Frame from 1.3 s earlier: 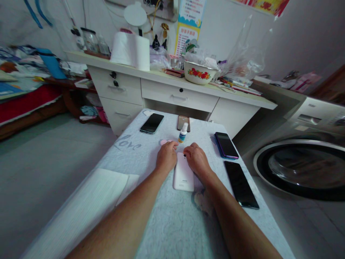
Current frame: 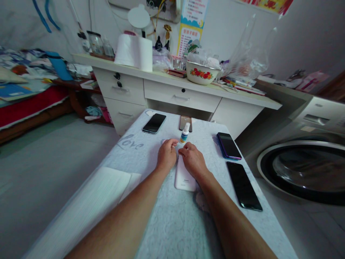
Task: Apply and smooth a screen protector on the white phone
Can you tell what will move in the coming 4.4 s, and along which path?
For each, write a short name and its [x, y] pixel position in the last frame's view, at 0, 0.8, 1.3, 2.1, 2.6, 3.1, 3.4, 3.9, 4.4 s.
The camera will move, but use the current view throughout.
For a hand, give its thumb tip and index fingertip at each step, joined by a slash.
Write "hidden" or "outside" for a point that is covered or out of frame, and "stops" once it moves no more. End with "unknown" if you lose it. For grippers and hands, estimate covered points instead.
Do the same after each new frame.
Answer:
left hand: [172, 148]/[178, 143] [173, 148]/[179, 144] [174, 147]/[179, 143] [174, 149]/[181, 146] [175, 149]/[181, 146] [178, 151]/[182, 147] [177, 150]/[182, 146] [178, 152]/[182, 145] [179, 154]/[183, 148]
right hand: [181, 153]/[178, 155] [183, 159]/[178, 160] [188, 153]/[185, 156] [186, 155]/[183, 155] [182, 153]/[179, 154] [190, 152]/[187, 154] [187, 152]/[184, 154] [184, 152]/[181, 154] [192, 153]/[189, 155]

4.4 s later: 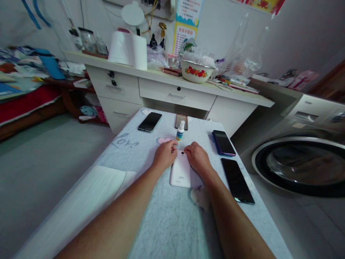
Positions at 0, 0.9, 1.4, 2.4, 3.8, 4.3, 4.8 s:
right hand: [187, 150]/[184, 153] [190, 152]/[187, 154] [187, 159]/[182, 161] [187, 153]/[183, 154] [188, 154]/[184, 154] [189, 154]/[186, 155] [188, 158]/[186, 159]

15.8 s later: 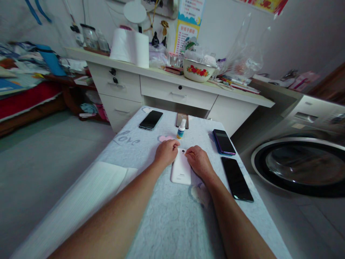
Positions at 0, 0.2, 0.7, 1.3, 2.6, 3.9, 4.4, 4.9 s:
right hand: [188, 155]/[186, 155] [188, 155]/[186, 155] [187, 158]/[185, 158] [187, 155]/[185, 155] [187, 152]/[184, 153] [186, 149]/[183, 151] [186, 148]/[182, 150] [184, 151]/[181, 152]

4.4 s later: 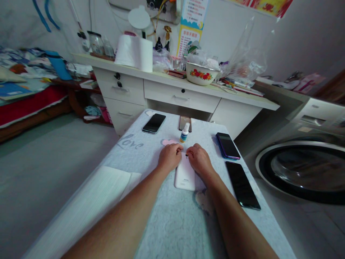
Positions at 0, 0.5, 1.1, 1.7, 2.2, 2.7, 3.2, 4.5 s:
right hand: [190, 152]/[186, 154] [188, 155]/[184, 157] [190, 154]/[187, 155] [185, 152]/[181, 152] [183, 151]/[180, 152] [191, 152]/[188, 154] [194, 154]/[192, 155] [191, 157]/[188, 158]

